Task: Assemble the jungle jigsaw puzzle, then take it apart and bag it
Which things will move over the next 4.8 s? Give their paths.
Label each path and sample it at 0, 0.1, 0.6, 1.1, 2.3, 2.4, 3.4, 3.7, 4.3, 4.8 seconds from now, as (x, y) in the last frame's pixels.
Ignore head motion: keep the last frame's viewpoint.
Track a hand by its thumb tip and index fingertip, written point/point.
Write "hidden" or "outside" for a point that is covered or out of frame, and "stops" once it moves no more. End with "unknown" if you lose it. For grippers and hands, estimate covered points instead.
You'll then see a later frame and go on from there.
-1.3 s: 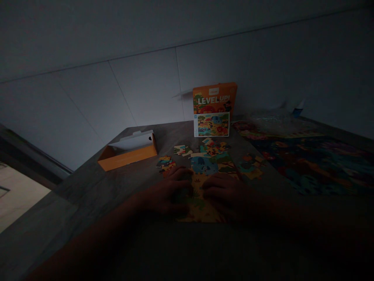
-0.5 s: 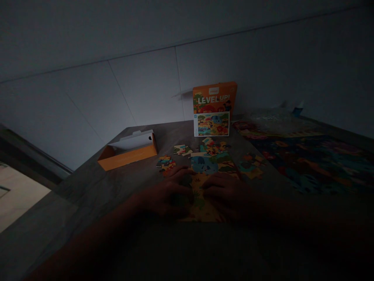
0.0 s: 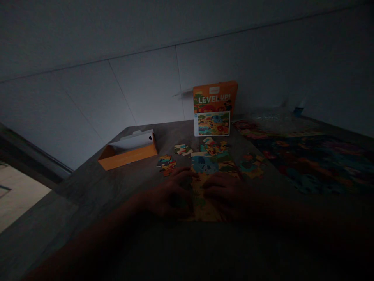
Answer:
partly assembled jungle puzzle: (212, 187) (212, 187) (212, 187) (212, 187) (212, 188) (212, 188) (213, 189) (213, 189) (216, 190) (216, 199)
left hand: (186, 216)/(191, 211) (186, 216)/(191, 211) (186, 222)/(192, 216) (186, 230)/(184, 224) (187, 208)/(193, 198) (187, 208)/(192, 197) (185, 212)/(193, 207) (187, 215)/(191, 211) (173, 167)/(175, 166) (191, 206)/(202, 196)
right hand: (211, 198)/(205, 199) (212, 198)/(205, 199) (211, 198)/(205, 200) (212, 197)/(208, 200) (215, 203)/(210, 206) (215, 203)/(209, 206) (216, 182)/(213, 171) (217, 173)/(218, 159) (219, 175)/(221, 154) (218, 184)/(217, 160)

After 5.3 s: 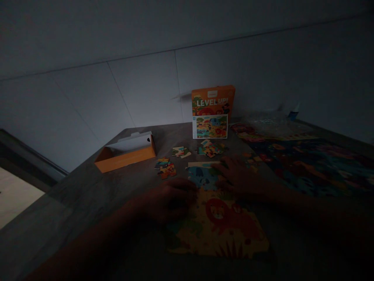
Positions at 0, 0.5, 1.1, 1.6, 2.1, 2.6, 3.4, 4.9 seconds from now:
blue and yellow puzzle piece: (162, 163) (168, 162) (180, 169) (192, 167) (198, 168) (196, 179) (196, 182) (198, 184)
left hand: (188, 210)/(197, 206) (174, 173)/(170, 163) (178, 173)/(184, 177) (183, 194)/(196, 180) (184, 184)/(184, 157) (186, 184)/(188, 193) (185, 187)/(191, 176) (192, 199)/(194, 191)
right hand: (214, 182)/(212, 167) (215, 181)/(212, 167) (215, 190)/(201, 174) (216, 204)/(196, 180) (217, 191)/(200, 182) (216, 193)/(205, 191) (215, 193)/(200, 186) (214, 194)/(200, 188)

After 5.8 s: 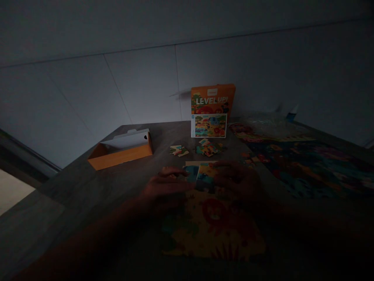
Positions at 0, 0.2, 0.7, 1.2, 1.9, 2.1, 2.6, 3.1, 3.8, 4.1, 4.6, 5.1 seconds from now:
blue and yellow puzzle piece: (205, 173) (206, 173) (206, 175) (204, 176) (205, 181) (205, 183) (206, 183) stops
orange patterned puzzle piece: (167, 171) (167, 171) (167, 171) (167, 171) (172, 171) (173, 171) (175, 174) (174, 176) (188, 180) (190, 181) (192, 181) (196, 183)
left hand: (183, 201)/(195, 186) (184, 201)/(197, 186) (183, 196)/(199, 185) (182, 192)/(194, 168) (171, 176)/(168, 166) (172, 175)/(168, 169) (176, 178)/(174, 164) (176, 179)/(169, 174) (187, 193)/(190, 182) (182, 191)/(192, 185) (180, 186)/(186, 184) (183, 191)/(190, 188)
right hand: (212, 179)/(210, 168) (215, 176)/(218, 176) (215, 180)/(213, 173) (215, 178)/(208, 169) (213, 179)/(207, 173) (209, 190)/(203, 178) (210, 188)/(204, 176) (210, 187)/(204, 177) (209, 188)/(202, 179) (209, 186)/(202, 179) (211, 184)/(203, 179) (213, 187)/(207, 179)

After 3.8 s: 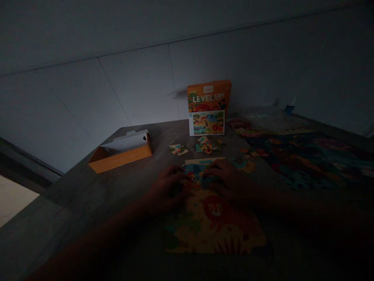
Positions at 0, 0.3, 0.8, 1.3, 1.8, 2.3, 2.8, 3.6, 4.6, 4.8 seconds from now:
orange patterned puzzle piece: (188, 178) (190, 179) (193, 179) (196, 181) stops
left hand: (188, 191)/(191, 180) (183, 190)/(192, 183) (181, 184)/(187, 182) (184, 189)/(191, 186) (184, 191)/(193, 192) (183, 192)/(193, 193) (184, 191)/(194, 192) (178, 183)/(181, 181) (181, 182)/(184, 183) (181, 182)/(185, 182)

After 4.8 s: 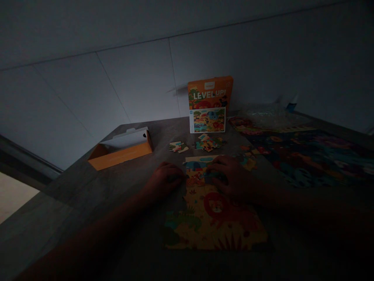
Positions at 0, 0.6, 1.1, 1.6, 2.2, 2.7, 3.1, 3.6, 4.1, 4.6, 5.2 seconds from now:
orange and green puzzle piece: (208, 145) (208, 145) (208, 145) (208, 145) (208, 145) (208, 145) (208, 145) (208, 147) (209, 148) (212, 146) (206, 160)
left hand: (182, 179)/(185, 180) (182, 179)/(185, 179) (180, 178)/(184, 176) (181, 177)/(187, 175) (184, 183)/(189, 183) (184, 183)/(191, 183) (184, 183)/(191, 183) (184, 182)/(191, 181) (186, 187)/(194, 181) (186, 187)/(194, 183) (190, 209)/(204, 199)
right hand: (214, 179)/(207, 172) (213, 179)/(207, 172) (214, 179)/(208, 172) (214, 182)/(198, 166) (213, 178)/(208, 181) (214, 163)/(211, 164) (213, 148)/(209, 143) (216, 149)/(211, 140) (210, 150)/(209, 144) (212, 147)/(207, 141) (208, 157)/(200, 156)

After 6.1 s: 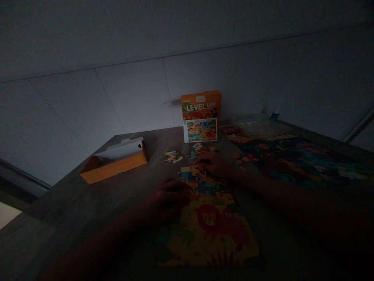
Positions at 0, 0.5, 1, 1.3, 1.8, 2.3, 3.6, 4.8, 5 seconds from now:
orange patterned puzzle piece: (192, 187) (192, 187) (199, 192) stops
left hand: (184, 203)/(192, 203) (184, 208)/(195, 202) (185, 224)/(198, 221) (180, 200)/(190, 197) (175, 192)/(181, 184) (176, 187)/(181, 184) (178, 191)/(182, 192) stops
right hand: (198, 164)/(194, 165) (202, 159)/(196, 162) (199, 168)/(196, 169) (201, 165)/(197, 166) (202, 164)/(199, 167) (203, 164)/(200, 168) (195, 166)/(197, 156) (195, 163)/(194, 156) (195, 164)/(195, 154)

